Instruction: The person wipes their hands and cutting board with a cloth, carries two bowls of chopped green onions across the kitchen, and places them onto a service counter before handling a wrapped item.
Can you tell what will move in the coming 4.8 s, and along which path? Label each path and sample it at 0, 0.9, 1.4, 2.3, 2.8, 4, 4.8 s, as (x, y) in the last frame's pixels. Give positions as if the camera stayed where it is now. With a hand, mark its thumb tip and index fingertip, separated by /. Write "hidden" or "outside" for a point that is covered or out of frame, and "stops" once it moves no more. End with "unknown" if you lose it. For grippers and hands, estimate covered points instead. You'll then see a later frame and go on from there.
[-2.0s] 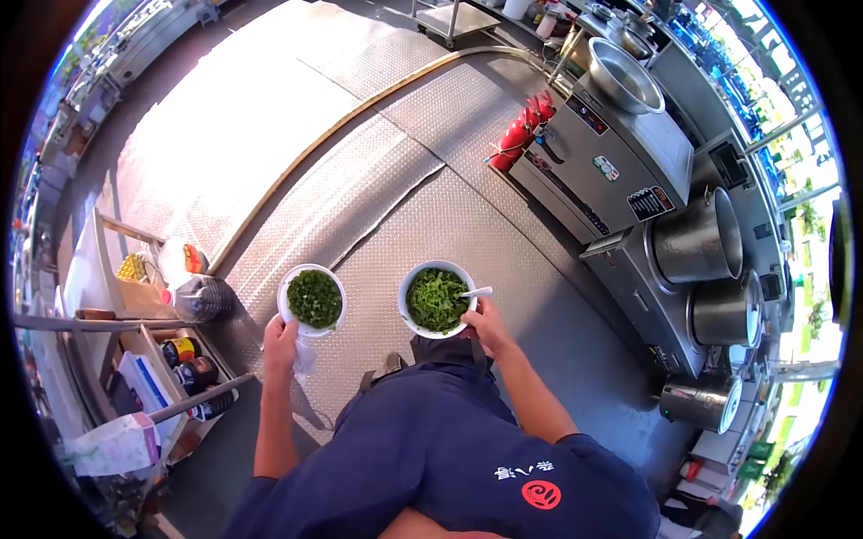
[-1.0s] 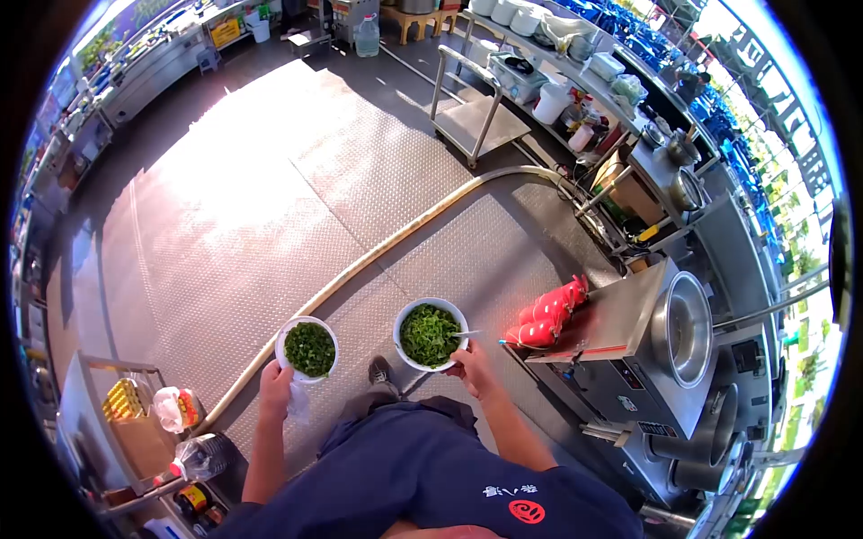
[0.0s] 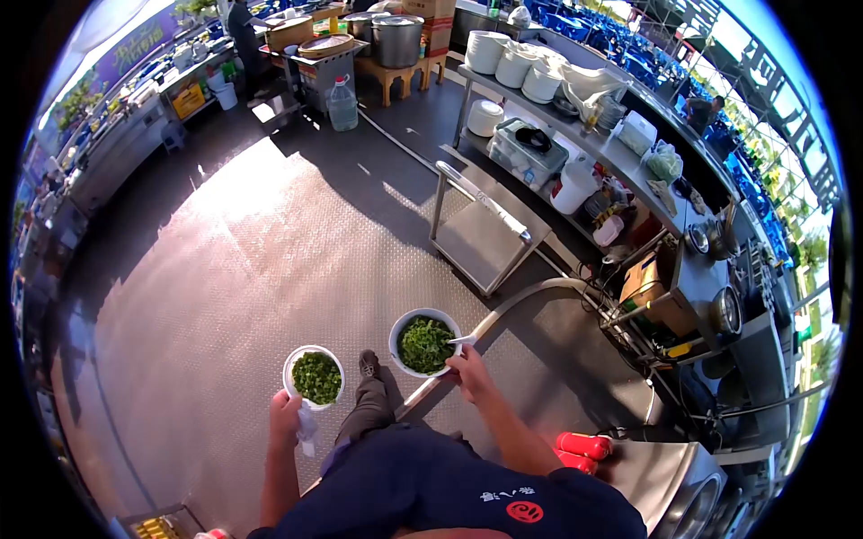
white bowl of chopped green onions: (314, 377) (330, 124) (346, 78) (406, 35) (443, 22) (517, 26) (580, 52)
white bowl of chopped herbs with spoon: (425, 342) (402, 117) (402, 76) (437, 36) (464, 28) (533, 33) (590, 61)
crumpled white plastic wrap: (306, 427) (313, 140) (328, 85) (393, 36) (429, 22) (505, 22) (570, 45)
left hand: (300, 396)/(306, 393) (318, 126)/(322, 126) (335, 77)/(338, 79) (398, 33)/(400, 35) (436, 21)/(435, 22) (511, 23)/(511, 24) (577, 48)/(577, 50)
right hand: (449, 359)/(449, 345) (415, 119)/(416, 121) (408, 77)/(411, 81) (441, 36)/(443, 39) (465, 27)/(468, 30) (532, 32)/(534, 35) (588, 59)/(590, 63)

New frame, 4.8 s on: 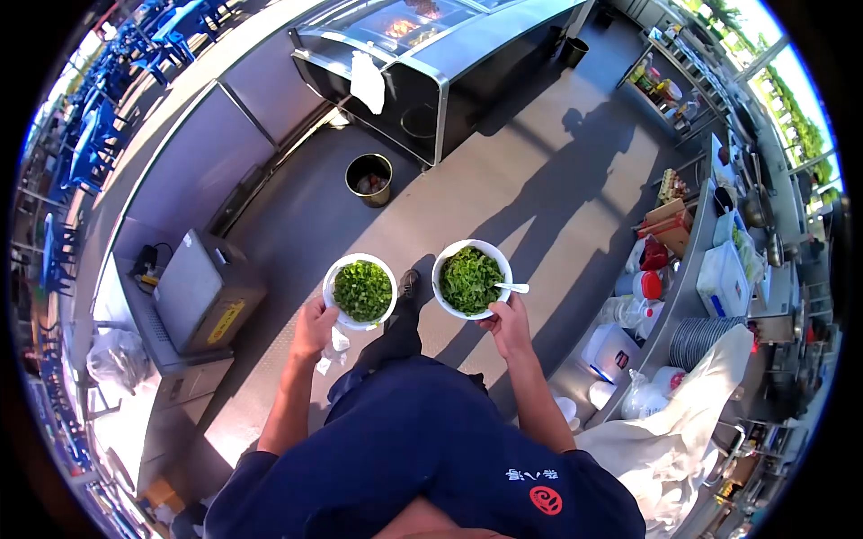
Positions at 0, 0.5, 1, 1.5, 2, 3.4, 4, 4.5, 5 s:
white bowl of chopped green onions: (361, 291) (488, 113) (548, 40) (588, 18) (618, 10) outside outside outside outside
white bowl of chopped herbs with spoon: (472, 279) (561, 155) (606, 82) (630, 47) (647, 38) outside outside outside outside
crumpled white plastic wrap: (333, 349) (446, 129) (529, 43) (573, 15) (609, 6) outside outside outside outside
left hand: (336, 307)/(344, 306) (462, 110)/(466, 113) (536, 35)/(538, 39) (578, 12)/(580, 14) (611, 4)/(612, 6) outside outside outside outside
right hand: (494, 306)/(494, 288) (574, 171)/(574, 165) (619, 89)/(618, 89) (639, 51)/(638, 53) (655, 40)/(654, 42) outside outside outside outside

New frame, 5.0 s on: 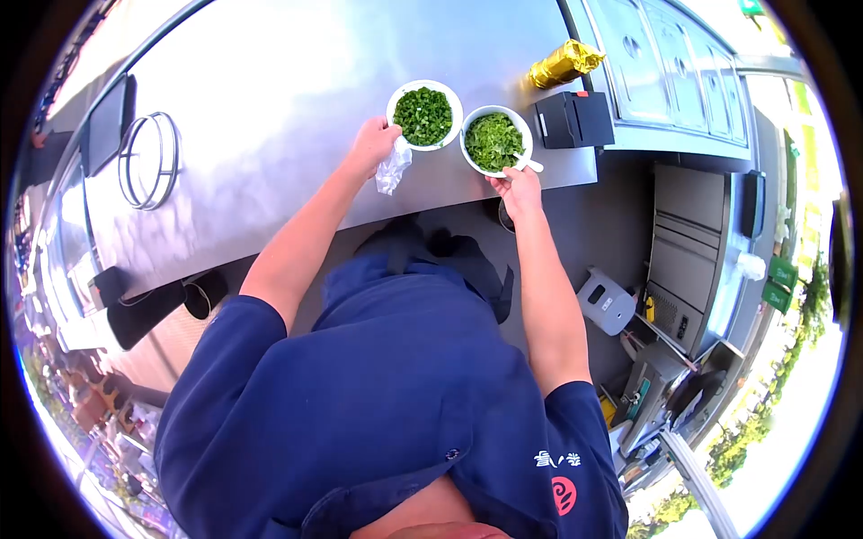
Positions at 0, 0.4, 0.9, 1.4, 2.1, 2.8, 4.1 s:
white bowl of chopped green onions: (423, 116) (425, 98) (425, 98) (425, 98) (425, 98) (425, 98) hidden
white bowl of chopped herbs with spoon: (495, 141) (493, 95) (490, 104) (490, 104) (490, 104) (490, 104) hidden
crumpled white plastic wrap: (392, 167) (385, 167) (350, 284) (269, 428) (400, 362) (381, 383) (132, 507)
left hand: (397, 130)/(400, 136) (369, 121)/(387, 139) (335, 265)/(330, 258) (260, 442)/(256, 439) (420, 352)/(422, 340) (357, 397)/(350, 364) (133, 510)/(128, 504)
right hand: (506, 168)/(504, 157) (501, 126)/(494, 129) (353, 259)/(343, 254) (262, 406)/(270, 401) (403, 349)/(406, 343) (374, 373)/(353, 364) (114, 500)/(114, 501)

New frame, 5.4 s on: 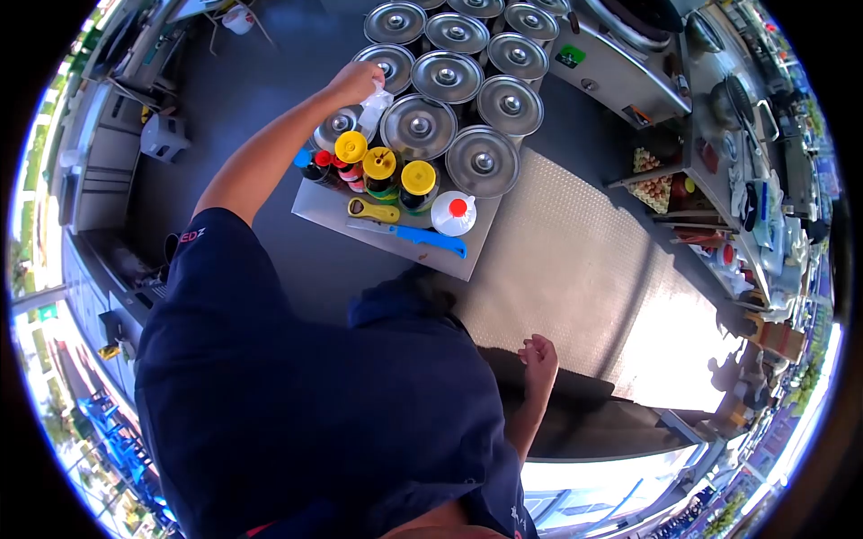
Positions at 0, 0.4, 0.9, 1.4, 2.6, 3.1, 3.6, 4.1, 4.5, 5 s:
crumpled white plastic wrap: (375, 108) (383, 114) (382, 108) (459, 112) hidden hidden hidden hidden hidden hidden
grey wiping cloth: hidden hidden (737, 186) (737, 186) (737, 186) (755, 191) (791, 206) (779, 243) (777, 248) (764, 220)
left hand: (375, 86)/(381, 84) (386, 94)/(392, 81) (382, 93)/(386, 70) (487, 87)/(488, 72) (745, 212)/(748, 210) (762, 188)/(762, 184) (796, 210)/(794, 207) (795, 261)/(796, 253) (801, 248)/(800, 232) (764, 251)/(758, 234)
right hand: (530, 344)/(533, 336) (539, 346)/(542, 339) (560, 339)/(562, 333) (611, 331)/(610, 325) (717, 328)/(714, 326) (744, 294)/(742, 292) (788, 227)/(783, 216) (778, 242)/(775, 231) (782, 246)/(777, 232) (782, 225)/(772, 209)

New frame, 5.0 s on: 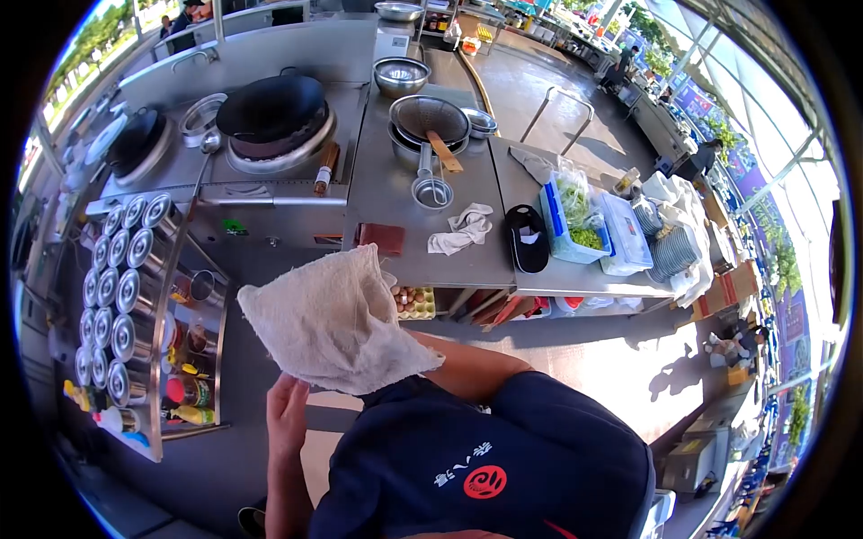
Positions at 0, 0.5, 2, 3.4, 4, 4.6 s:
grey wiping cloth: (337, 321) (196, 383) hidden hidden hidden hidden
left hand: (313, 390)/(309, 361) (175, 419)/(155, 399) unknown
right hand: (311, 324)/(281, 311) (131, 387)/(127, 378) unknown

